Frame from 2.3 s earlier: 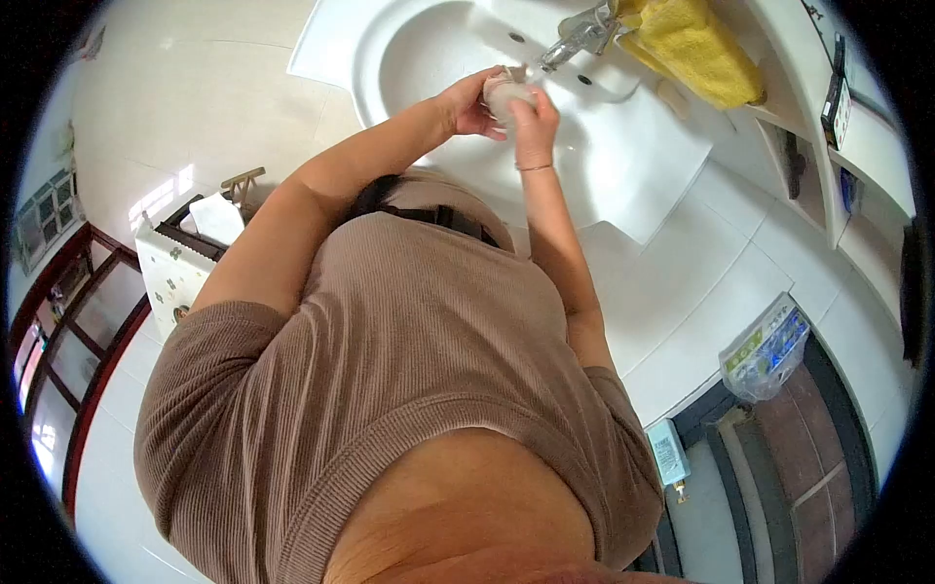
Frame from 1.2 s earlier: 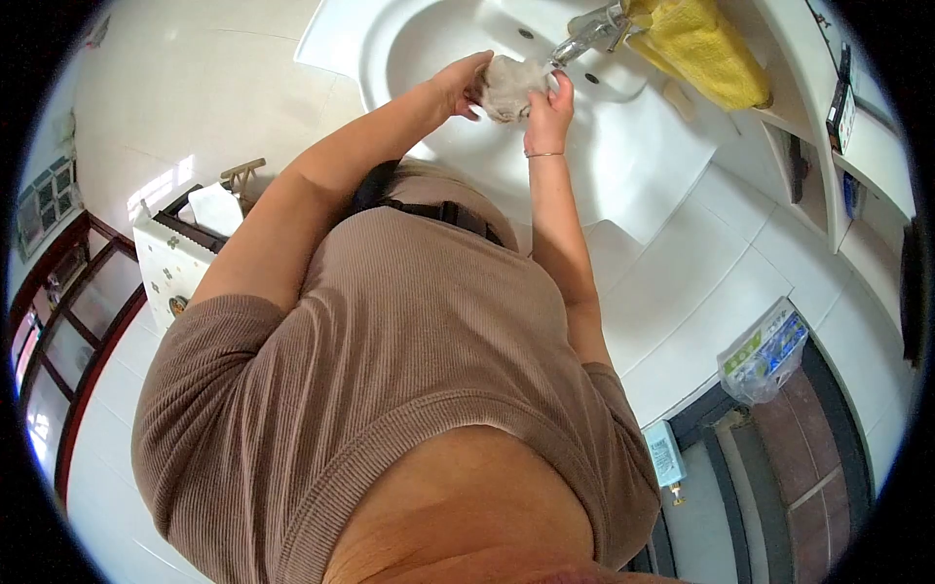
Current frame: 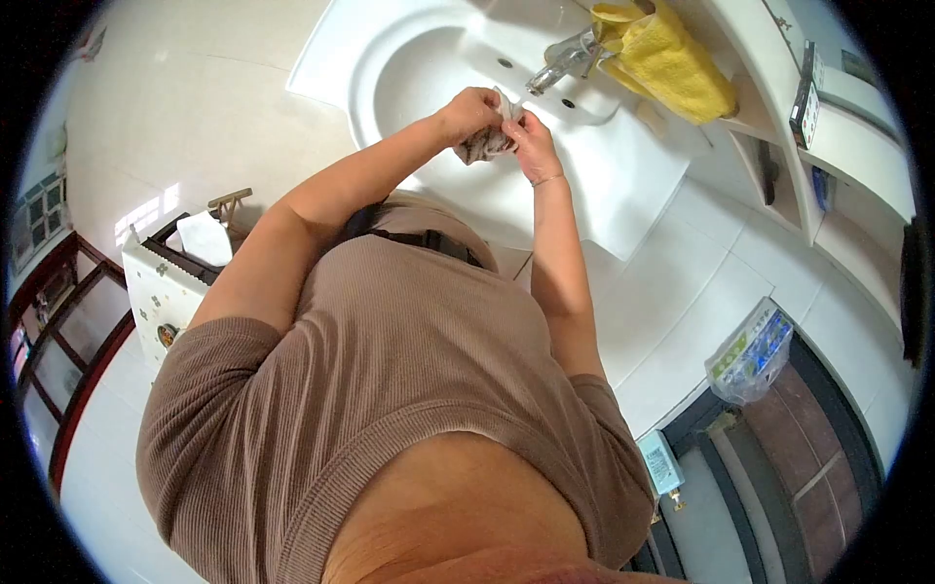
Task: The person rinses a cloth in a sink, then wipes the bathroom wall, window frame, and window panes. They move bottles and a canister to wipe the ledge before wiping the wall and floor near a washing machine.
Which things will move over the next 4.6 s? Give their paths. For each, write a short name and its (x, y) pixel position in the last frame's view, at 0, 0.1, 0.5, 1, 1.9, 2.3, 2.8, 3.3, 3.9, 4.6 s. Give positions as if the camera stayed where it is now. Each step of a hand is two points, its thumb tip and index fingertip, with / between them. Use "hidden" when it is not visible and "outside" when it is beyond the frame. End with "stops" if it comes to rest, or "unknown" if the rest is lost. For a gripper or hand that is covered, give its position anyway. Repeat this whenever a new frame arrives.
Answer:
beige cleaning cloth: (489, 136) (486, 132) (500, 114) (495, 122) (497, 107) (491, 111) (495, 148) (506, 152) (528, 173) hidden
left hand: (505, 116)/(503, 108) (503, 108)/(500, 102) (482, 85)/(456, 87) (492, 98)/(500, 97) (472, 74)/(495, 78) (463, 68)/(487, 77) (520, 101)/(529, 127) (524, 151)/(529, 164) (538, 195)/(531, 189) (523, 175)/(518, 134)
right hand: (506, 117)/(504, 105) (503, 121)/(501, 109) (504, 112)/(513, 105) (502, 95)/(511, 103) (574, 64)/(585, 41) (540, 104)/(581, 90) (504, 126)/(513, 110) (525, 117)/(533, 115) (545, 133)/(548, 120) (522, 110)/(529, 104)

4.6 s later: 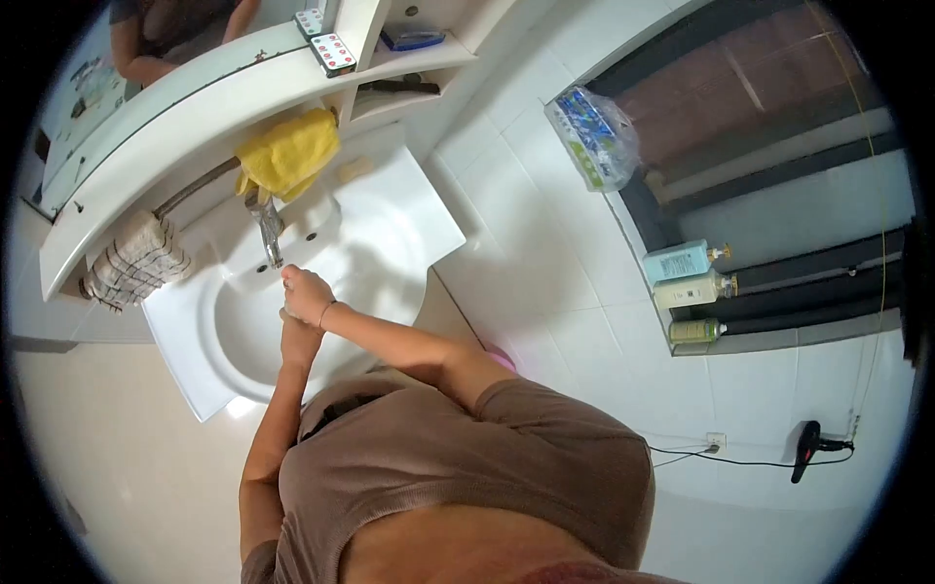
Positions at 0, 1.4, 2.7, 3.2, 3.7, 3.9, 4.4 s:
left hand: (331, 308)/(305, 295) (321, 307)/(312, 311) (324, 317)/(318, 325) (323, 318)/(314, 305) (313, 334)/(307, 318) (306, 335)/(302, 321) (307, 333)/(293, 321)
right hand: (287, 284)/(286, 277) (276, 295)/(275, 290) (276, 310)/(276, 306) (281, 311)/(282, 303) (272, 319)/(276, 314) (269, 320)/(274, 315) (273, 308)/(276, 302)

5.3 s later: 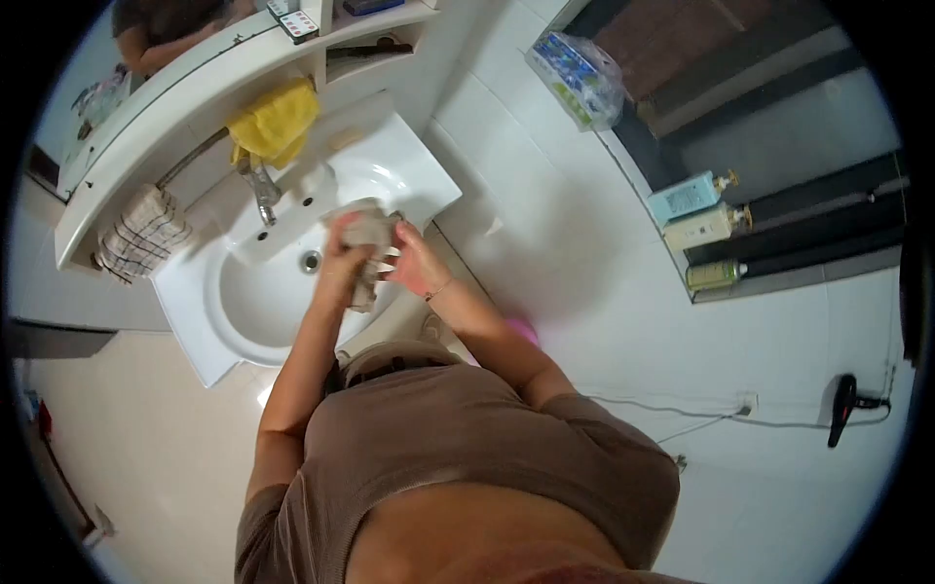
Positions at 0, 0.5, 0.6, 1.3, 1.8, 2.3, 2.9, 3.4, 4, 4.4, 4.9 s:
beige cleaning cloth: (368, 245) (516, 225) (525, 221) (571, 213) (554, 207) (559, 209) (553, 211) (557, 212) (553, 203) (562, 215) (576, 223)
left hand: (373, 250)/(365, 215) (515, 181)/(508, 180) (517, 158)/(506, 152) (551, 37)/(537, 10) (499, 52)/(498, 55) (540, 20)/(541, 10) (508, 133)/(500, 137) (519, 160)/(517, 151) (570, 28)/(568, 33) (565, 26)/(568, 24) (578, 45)/(572, 44)
right hand: (404, 218)/(382, 226) (525, 198)/(506, 192) (539, 201)/(520, 192) (588, 196)/(567, 187) (569, 189)/(550, 181) (577, 195)/(558, 184) (568, 194)/(550, 185) (573, 197)/(556, 186) (570, 192)/(554, 179) (581, 204)/(566, 191) (597, 215)/(582, 201)

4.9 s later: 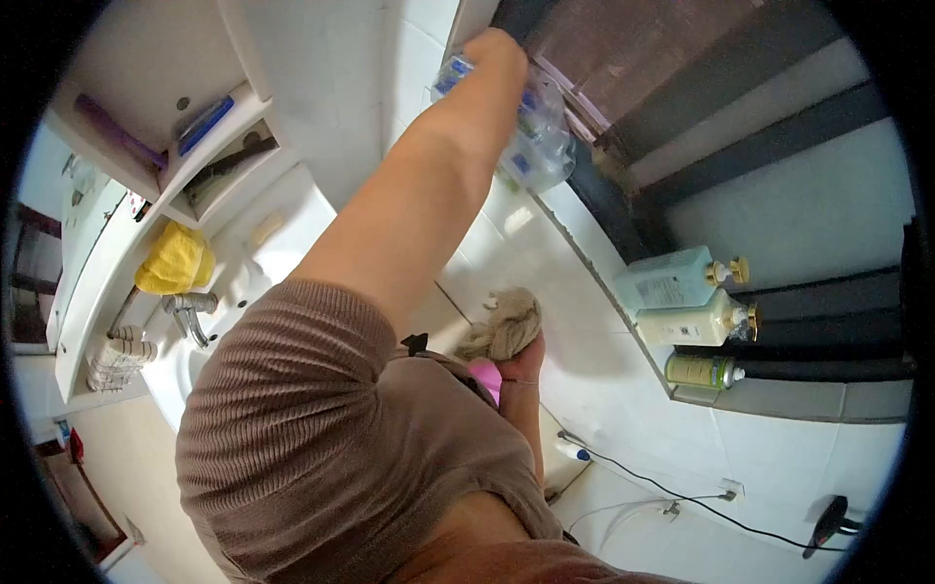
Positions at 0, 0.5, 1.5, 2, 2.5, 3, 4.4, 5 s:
beige cleaning cloth: (505, 324) (496, 318) (451, 79) (494, 10) hidden hidden hidden hidden
left hand: (509, 58)/(505, 57) (470, 30)/(461, 41) (378, 273)/(380, 264) (324, 294)/(327, 287) (323, 262)/(325, 256) (306, 267)/(309, 261) (315, 257)/(318, 252) (320, 226)/(323, 222)
right hand: (535, 311)/(517, 292) (525, 303)/(507, 285) (488, 64)/(469, 49) outside unknown

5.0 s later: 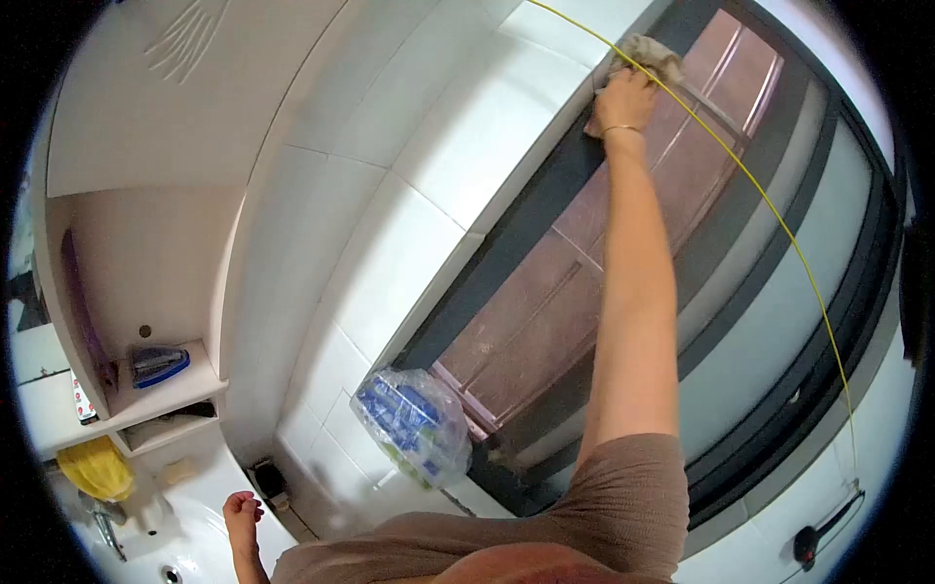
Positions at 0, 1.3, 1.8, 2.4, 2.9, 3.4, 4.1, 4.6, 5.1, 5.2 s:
beige cleaning cloth: (646, 67) (643, 54) (681, 45) (552, 177) (462, 276) (404, 165) (329, 204) (286, 230) (292, 149) (314, 108)
left hand: (249, 497)/(252, 494) (248, 488)/(250, 484) (268, 470)/(271, 468) (257, 519)/(260, 515) (242, 536)/(245, 531) (240, 522)/(243, 517) (229, 529)/(231, 524) (220, 540)/(220, 533) (210, 573)/(209, 567) (212, 573)/(209, 566)
right hand: (616, 75)/(626, 69) (619, 67)/(627, 61) (646, 42)/(661, 36) (500, 223)/(517, 209) (477, 273)/(478, 267) (432, 191)/(434, 177) (441, 76)/(461, 53) (279, 251)/(283, 236) (278, 154)/(290, 113) (306, 106)/(332, 69)

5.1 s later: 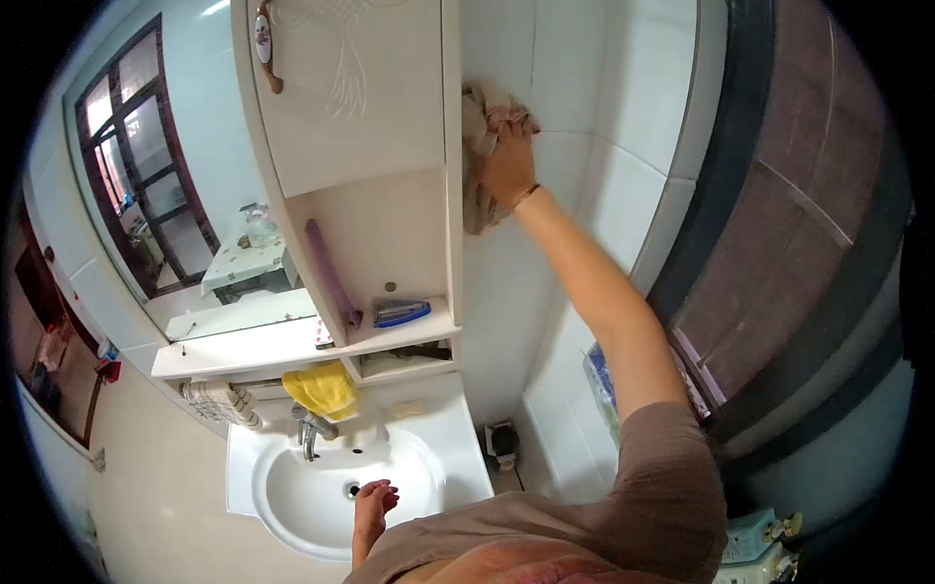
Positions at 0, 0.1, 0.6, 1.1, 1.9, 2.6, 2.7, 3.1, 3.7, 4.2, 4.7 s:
beige cleaning cloth: (489, 134) (490, 99) (476, 152) (526, 193) (477, 311) (558, 290) (548, 328) (488, 367) (649, 250) (832, 316) (830, 405)
left hand: (385, 483)/(388, 479) (386, 483)/(389, 478) (389, 494)/(392, 491) (384, 483)/(387, 480) (378, 486)/(383, 483) (407, 467)/(411, 465) (414, 456)/(417, 454) (459, 377)/(490, 373) (680, 253)/(677, 243) (837, 340)/(846, 340) (833, 376)/(855, 353)
right hand: (480, 141)/(475, 108) (483, 99)/(487, 66) (470, 89)/(469, 67) (524, 162)/(531, 156) (468, 315)/(465, 311) (552, 307)/(553, 307) (546, 315)/(544, 312) (507, 388)/(496, 365) (611, 551)/(617, 536) outside/(644, 575) outside/(631, 583)

